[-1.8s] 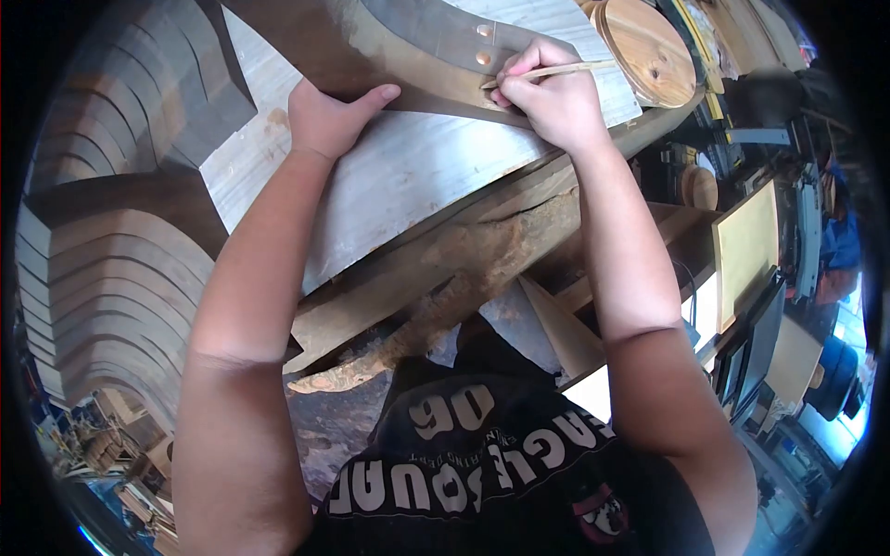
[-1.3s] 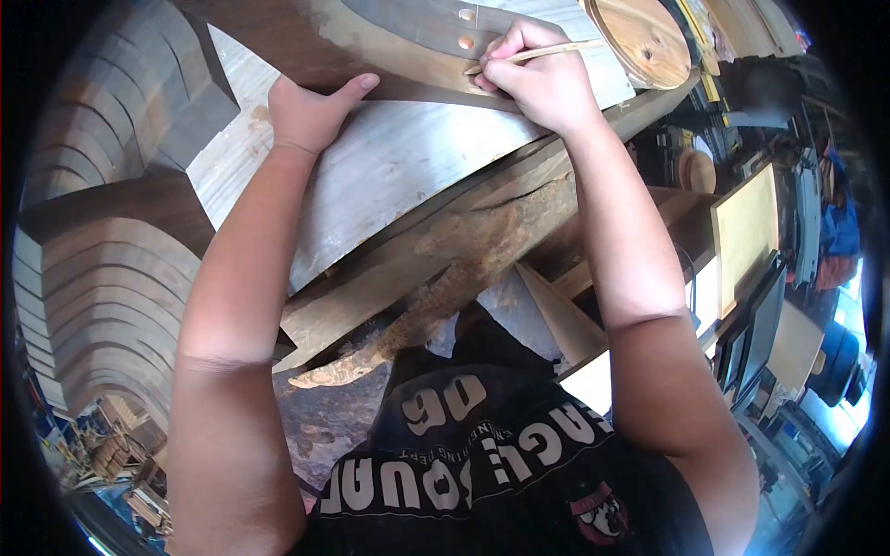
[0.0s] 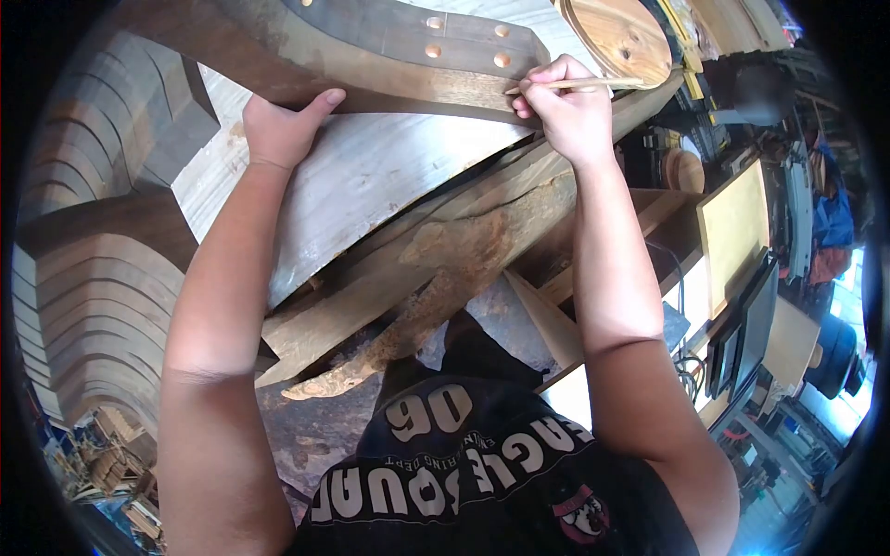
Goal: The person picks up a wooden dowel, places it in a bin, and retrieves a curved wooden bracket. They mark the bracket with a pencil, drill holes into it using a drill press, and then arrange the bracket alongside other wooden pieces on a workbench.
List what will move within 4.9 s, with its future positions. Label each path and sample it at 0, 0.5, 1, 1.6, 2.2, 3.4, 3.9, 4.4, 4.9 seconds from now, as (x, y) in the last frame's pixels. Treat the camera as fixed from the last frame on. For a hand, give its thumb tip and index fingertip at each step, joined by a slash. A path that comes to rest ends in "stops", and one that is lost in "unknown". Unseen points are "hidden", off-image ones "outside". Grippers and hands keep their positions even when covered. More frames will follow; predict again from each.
curved dark wooden bracket: (314, 61) (313, 59) (314, 60) (313, 60) (298, 73) (317, 426) outside outside outside
wooden pencil: (573, 83) (572, 81) (571, 82) (571, 81) outside hidden hidden hidden hidden
left hand: (339, 92)/(301, 77) (338, 92)/(304, 78) (339, 92)/(306, 79) (338, 91)/(305, 78) (333, 96)/(300, 82) (342, 457)/(288, 426) outside outside outside
right hand: (524, 82)/(534, 81) (522, 83)/(531, 83) (521, 84)/(530, 85) (521, 82)/(532, 85) (524, 9)/(529, 7) (499, 317)/(513, 253) (347, 509)/(333, 468) (393, 461)/(378, 434) (264, 503)/(256, 490)

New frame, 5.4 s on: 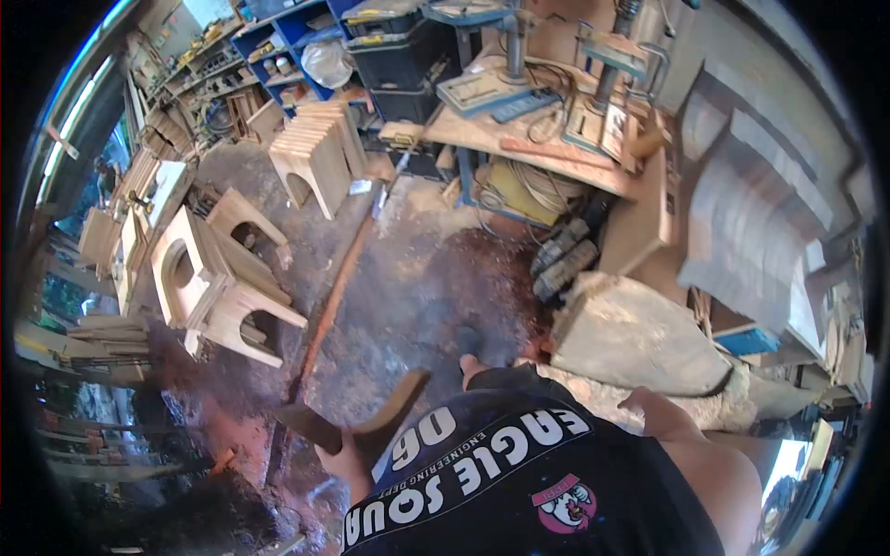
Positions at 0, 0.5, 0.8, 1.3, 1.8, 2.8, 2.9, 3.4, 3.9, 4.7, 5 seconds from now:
curved dark wooden bracket: (362, 435) (288, 222) (319, 47) outside (517, 9) (588, 17) (588, 17) (588, 22) (541, 20) (501, 43) (501, 44)
left hand: (344, 426)/(326, 427) (261, 214)/(249, 213) (304, 41)/(297, 34) outside outside (596, 18)/(585, 4) (598, 17)/(585, 4) (597, 34)/(577, 11) (533, 45)/(522, 27) (498, 37)/(477, 27) (493, 38)/(476, 26)
right hand: (623, 408)/(618, 402) (429, 152)/(422, 128) (426, 64)/(431, 42) (492, 10)/outside (593, 66)/(606, 57) (640, 55)/(663, 57) (640, 55)/(663, 58) (641, 58)/(665, 60) (630, 59)/(640, 62) (604, 39)/(604, 36) (610, 49)/(620, 46)

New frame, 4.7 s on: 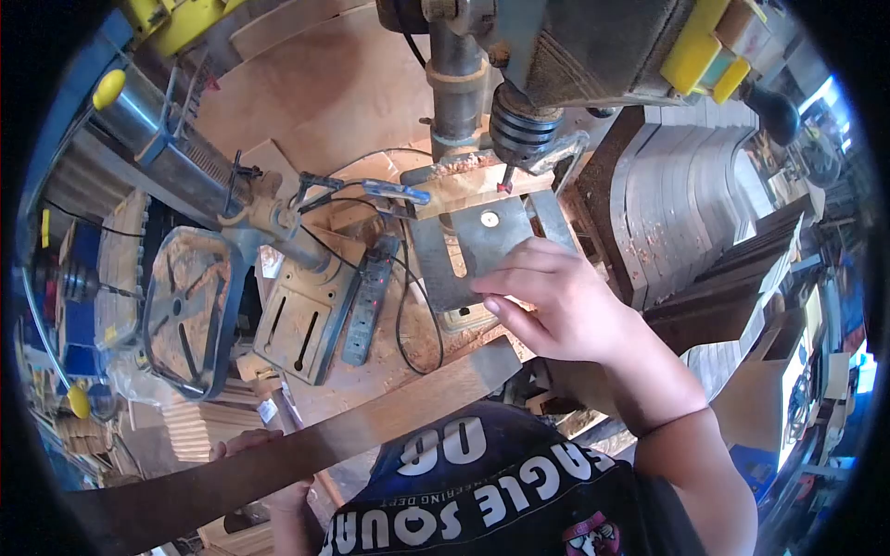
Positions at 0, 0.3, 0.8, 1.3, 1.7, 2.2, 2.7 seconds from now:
curved dark wooden bracket: (313, 452) (311, 447) (329, 447) (325, 319) (382, 197) stops
left hand: (311, 480)/(246, 431) (305, 481)/(242, 431) (312, 473)/(219, 431) (346, 360)/(303, 299) (422, 228)/(331, 184) (440, 228)/(348, 180) (416, 221)/(352, 178)
right hand: (489, 312)/(481, 286) (496, 283)/(495, 212) (573, 283)/(587, 249) (591, 275)/(609, 224) (562, 208)/(578, 175) stops

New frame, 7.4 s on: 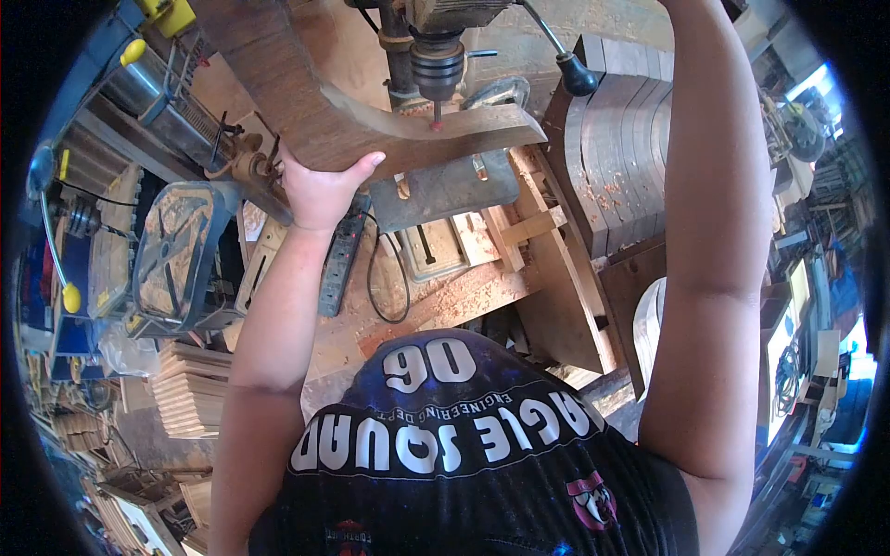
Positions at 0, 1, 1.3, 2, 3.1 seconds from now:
drill press feed handle with black knobs: (559, 49) (538, 44) (532, 39) (586, 13) (565, 41)

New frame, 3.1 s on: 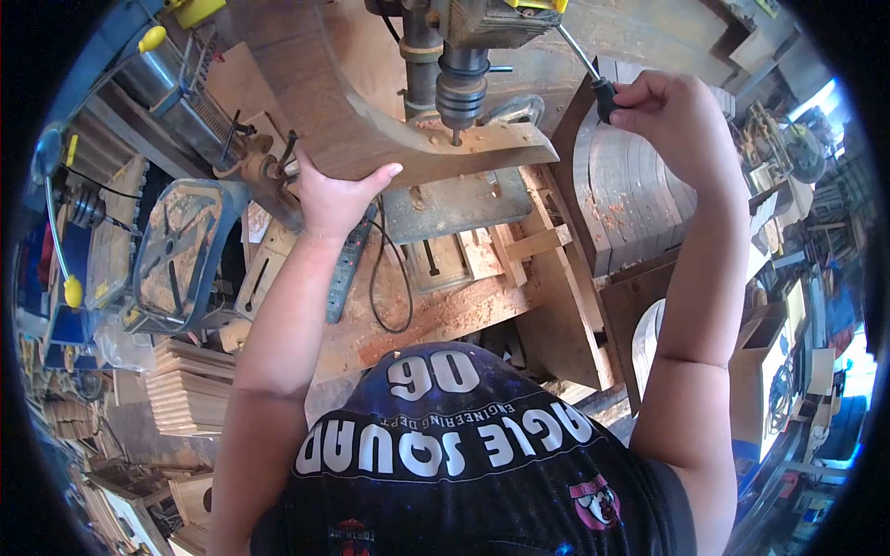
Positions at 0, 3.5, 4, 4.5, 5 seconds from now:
curved dark wooden bracket: (362, 142) hidden hidden (308, 158) (308, 160)
drill press feed handle with black knobs: (587, 67) hidden hidden (602, 87) (582, 92)

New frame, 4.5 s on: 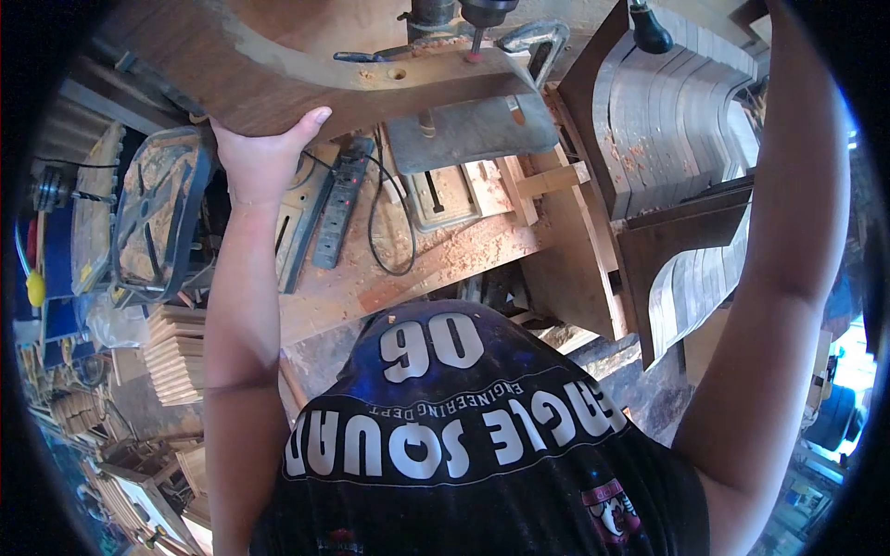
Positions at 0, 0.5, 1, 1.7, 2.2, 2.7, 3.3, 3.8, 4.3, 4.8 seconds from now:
drill press feed handle with black knobs: (644, 19) (628, 18) (606, 11) (721, 0) (667, 6) (643, 5) outside outside hidden hidden

